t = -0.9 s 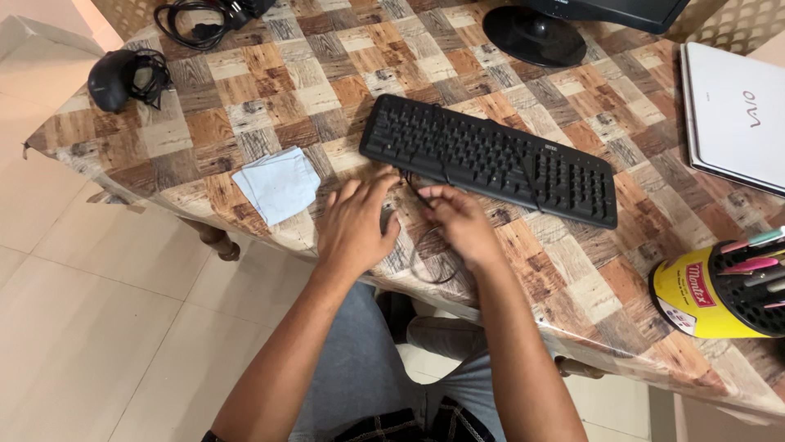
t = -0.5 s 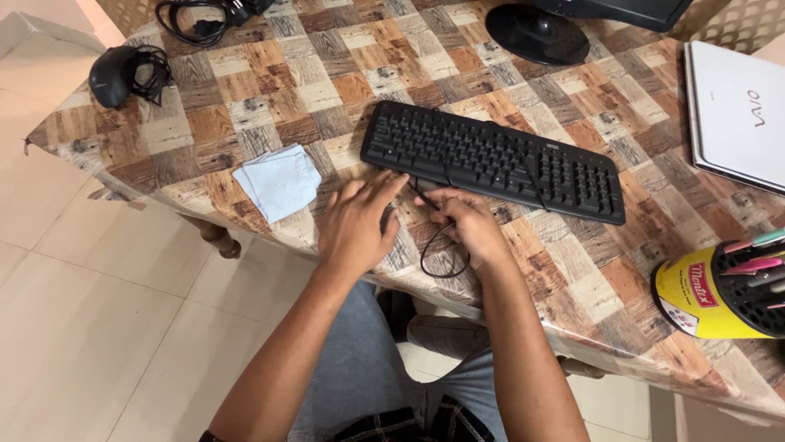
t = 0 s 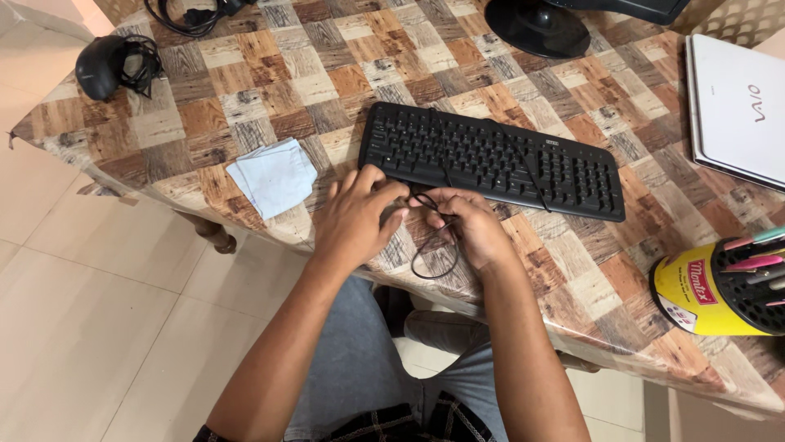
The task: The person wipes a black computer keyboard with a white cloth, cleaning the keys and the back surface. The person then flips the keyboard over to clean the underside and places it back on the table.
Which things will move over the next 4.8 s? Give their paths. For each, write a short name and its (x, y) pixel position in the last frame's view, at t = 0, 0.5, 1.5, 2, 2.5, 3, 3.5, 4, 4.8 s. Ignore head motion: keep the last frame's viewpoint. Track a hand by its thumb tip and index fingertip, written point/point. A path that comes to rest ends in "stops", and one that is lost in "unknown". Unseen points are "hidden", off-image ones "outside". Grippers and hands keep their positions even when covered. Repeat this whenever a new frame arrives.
black wired computer keyboard: (492, 161) (492, 161) (492, 161) (492, 161) (507, 166) (514, 169) (531, 121) (566, 102) (606, 119)
left hand: (402, 215)/(403, 194) (394, 201)/(387, 197) (248, 177)/(270, 210) (381, 178)/(365, 125) (426, 91)/(411, 99) (418, 113)/(415, 110) (432, 91)/(435, 97) (461, 111)/(469, 121) (493, 186)/(468, 184)
right hand: (445, 206)/(417, 202) (434, 212)/(418, 197) (474, 178)/(471, 198) (477, 172)/(468, 176) (468, 155)/(478, 132) (455, 146)/(469, 121) (483, 115)/(499, 91) (544, 98)/(548, 89) (585, 75)/(579, 73)

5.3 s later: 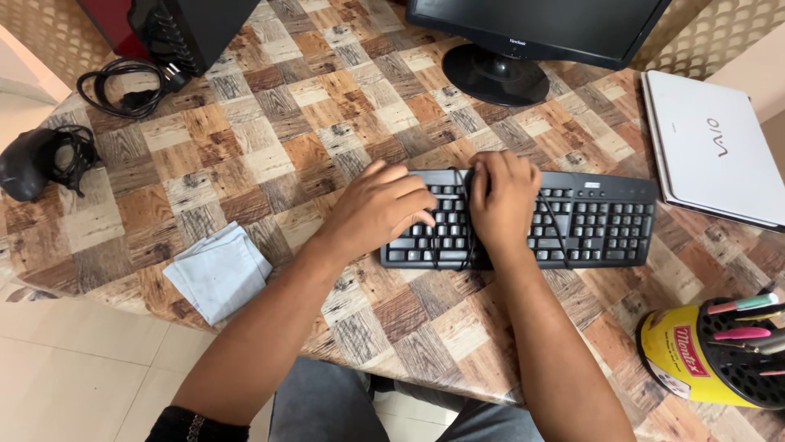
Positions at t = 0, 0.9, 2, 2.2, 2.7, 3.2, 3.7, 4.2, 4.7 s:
black wired computer keyboard: (515, 220) (486, 243) stops
left hand: (432, 219)/(429, 209) (430, 223)/(430, 213) (421, 219)/(432, 226) (417, 218)/(431, 225) (416, 217)/(433, 221) (419, 212)/(433, 212) (422, 223)/(425, 218) (421, 220)/(427, 221) (424, 207)/(423, 188)
right hand: (479, 164)/(476, 162) (436, 185)/(430, 176) (437, 181)/(431, 174) (436, 182)/(429, 175) (435, 184)/(429, 175) (434, 183)/(430, 174) (435, 183)/(431, 175) (435, 181)/(431, 172) (492, 164)/(508, 156)

